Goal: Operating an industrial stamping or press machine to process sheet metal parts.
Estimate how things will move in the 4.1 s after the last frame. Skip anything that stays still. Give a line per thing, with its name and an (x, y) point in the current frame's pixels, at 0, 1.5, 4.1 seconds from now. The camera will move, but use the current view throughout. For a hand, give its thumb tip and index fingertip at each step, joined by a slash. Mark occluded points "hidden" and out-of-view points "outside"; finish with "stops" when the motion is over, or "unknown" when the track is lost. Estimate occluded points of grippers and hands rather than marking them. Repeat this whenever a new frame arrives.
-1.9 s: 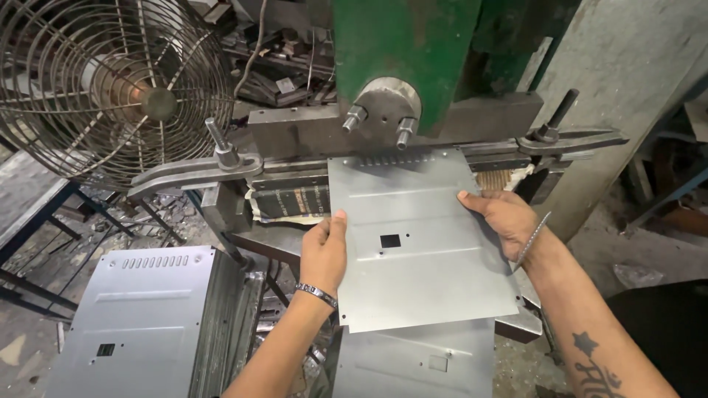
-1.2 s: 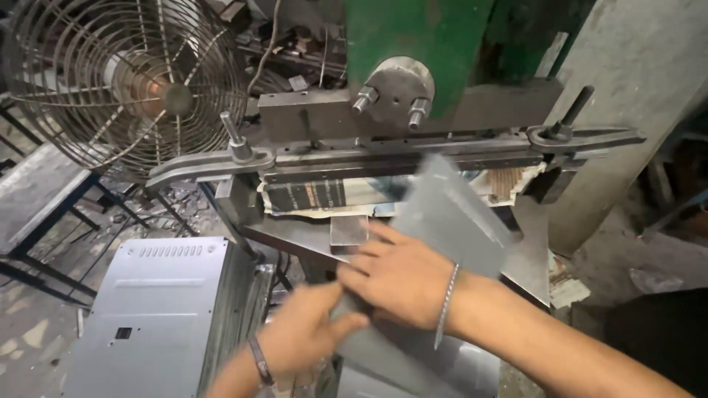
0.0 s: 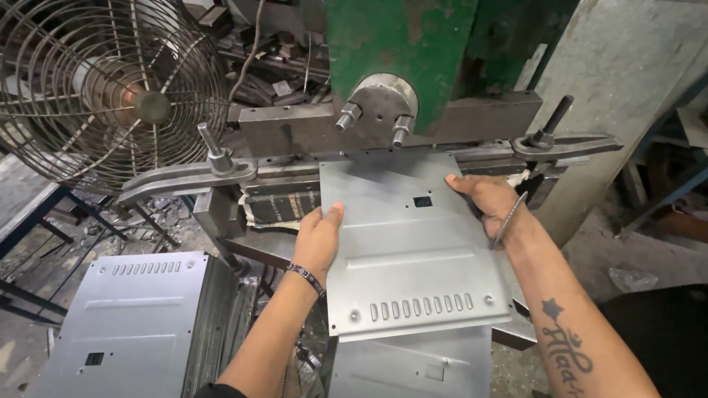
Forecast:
grey vented sheet metal panel: (409, 241) (406, 344) (401, 389)
grey vented sheet metal panel: (127, 329) (127, 329) (212, 327)
left hand: (338, 205)/(348, 212) (346, 331)/(332, 354) (151, 354)/(153, 376)
right hand: (450, 179)/(447, 184) (459, 346)/(457, 357) (426, 318)/(406, 319)

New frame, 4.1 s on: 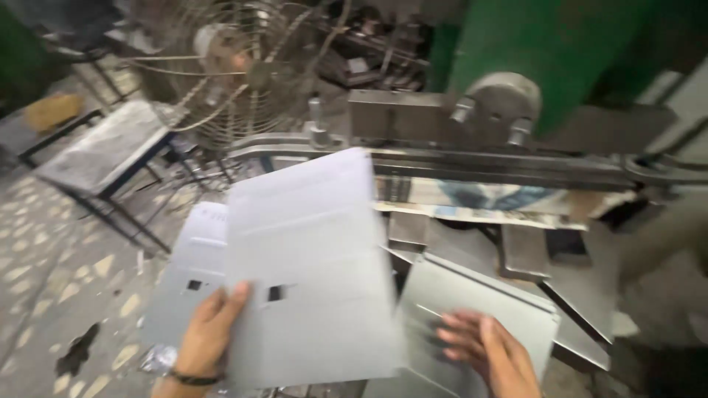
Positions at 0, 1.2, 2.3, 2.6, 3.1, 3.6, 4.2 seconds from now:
grey vented sheet metal panel: (308, 274) (500, 248) (464, 329) (485, 254) (496, 239) (495, 242) (476, 336)
left hand: (242, 285)/(239, 303) (440, 191)/(444, 201) (415, 258)/(410, 227) (429, 207)/(418, 205) (437, 188)/(441, 199) (437, 188)/(440, 197) (415, 306)/(403, 282)
right hand: (497, 320)/(472, 315) (564, 220)/(549, 226) (452, 301)/(457, 280) (544, 203)/(531, 209) (546, 191)/(547, 208) (548, 189)/(544, 205) (530, 339)/(581, 326)

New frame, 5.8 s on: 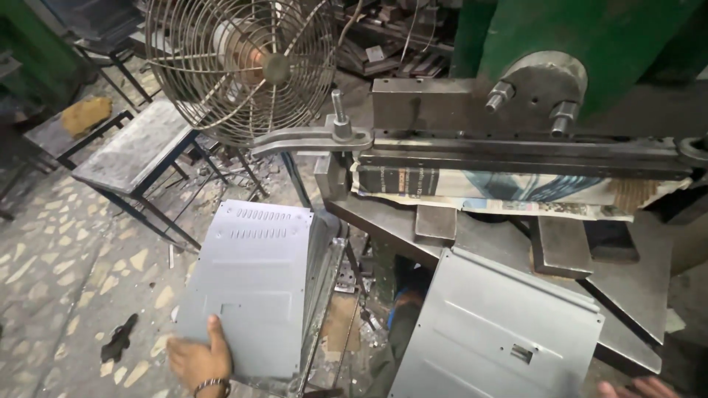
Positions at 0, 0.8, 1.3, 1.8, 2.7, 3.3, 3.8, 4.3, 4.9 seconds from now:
grey vented sheet metal panel: (246, 296) (549, 295) (569, 247) (587, 244) (652, 381) (564, 242) (567, 238) (567, 247) (535, 359)
left hand: (207, 316)/(161, 334) (411, 299)/(425, 303) (450, 218)/(447, 228) (455, 200)/(449, 227) (435, 305)/(433, 278) (457, 193)/(452, 208) (458, 189)/(454, 207) (453, 199)/(454, 209) (430, 340)/(388, 295)

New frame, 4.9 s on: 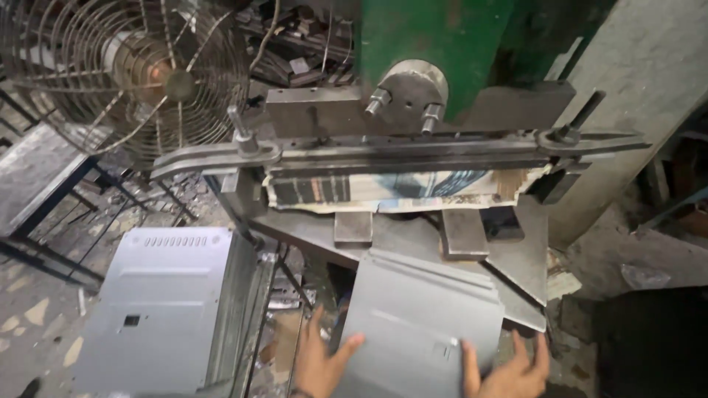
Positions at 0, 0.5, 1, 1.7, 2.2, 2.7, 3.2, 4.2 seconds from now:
grey vented sheet metal panel: (420, 332) (415, 365) stops
grey vented sheet metal panel: (155, 307) (155, 307) (169, 363) (403, 246) (433, 227) (421, 242) (422, 303) (420, 225)
left hand: (360, 336)/(318, 301) (227, 242)/(211, 231) (117, 389)/outside (341, 245)/(356, 248) (366, 225)/(376, 242) (372, 301)/(370, 279) (342, 248)/(323, 221) (344, 184)/(343, 204)
right hand: (465, 341)/(519, 332) (494, 331)/(530, 327) (512, 328)/(521, 326) (475, 213)/(463, 216) (483, 193)/(475, 199) (449, 196)/(462, 164) (393, 252)/(407, 237) (457, 158)/(453, 171)

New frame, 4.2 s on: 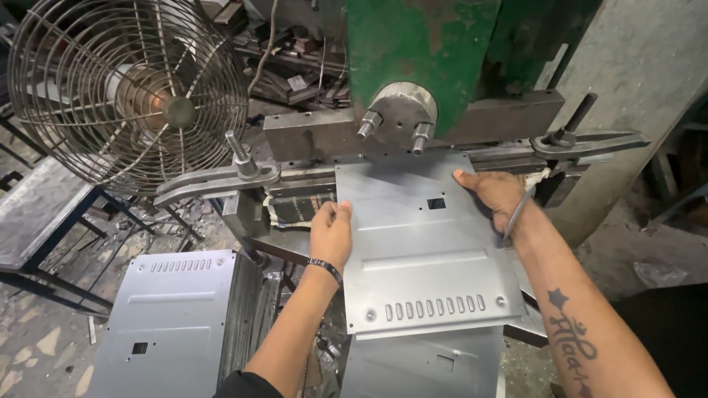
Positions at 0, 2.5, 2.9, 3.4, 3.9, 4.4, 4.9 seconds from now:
grey vented sheet metal panel: (423, 241) (419, 374) stops
grey vented sheet metal panel: (166, 326) (166, 326) (218, 322) (291, 317) (430, 245) (428, 247) (418, 288)
left hand: (346, 202)/(346, 222) (86, 369)/(74, 391) unknown
right hand: (456, 173)/(454, 186) (490, 353)/(509, 348) (475, 371)/(483, 365) (432, 313)/(414, 317) (480, 240)/(469, 247) (479, 240)/(468, 245) (419, 253)/(434, 209)

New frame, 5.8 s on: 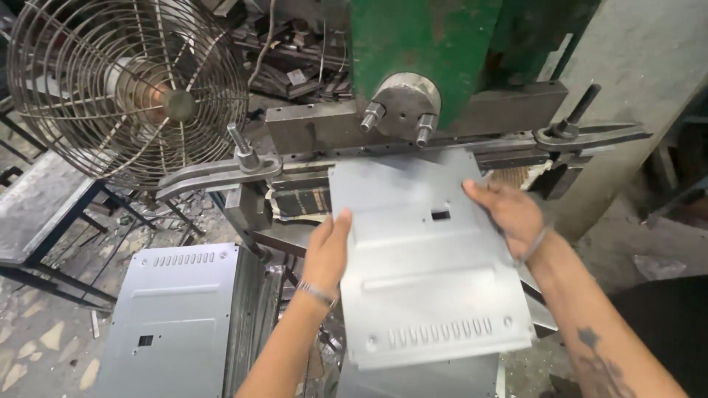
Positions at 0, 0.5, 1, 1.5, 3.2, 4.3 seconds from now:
grey vented sheet metal panel: (423, 256) (422, 242) (420, 240) (409, 337) (415, 326) (415, 326)
grey vented sheet metal panel: (169, 324) (169, 324) (169, 324) (169, 324) (152, 343) (144, 342)
left hand: (349, 214)/(352, 219) (350, 193)/(357, 209) (349, 194)/(349, 216) (352, 330)/(328, 304) (76, 379)/(32, 396) (59, 370)/(92, 365)
right hand: (469, 186)/(460, 195) (461, 173)/(455, 185) (466, 169)/(464, 177) (467, 335)/(512, 305) (425, 341)/(438, 332) (412, 353)/(417, 343)

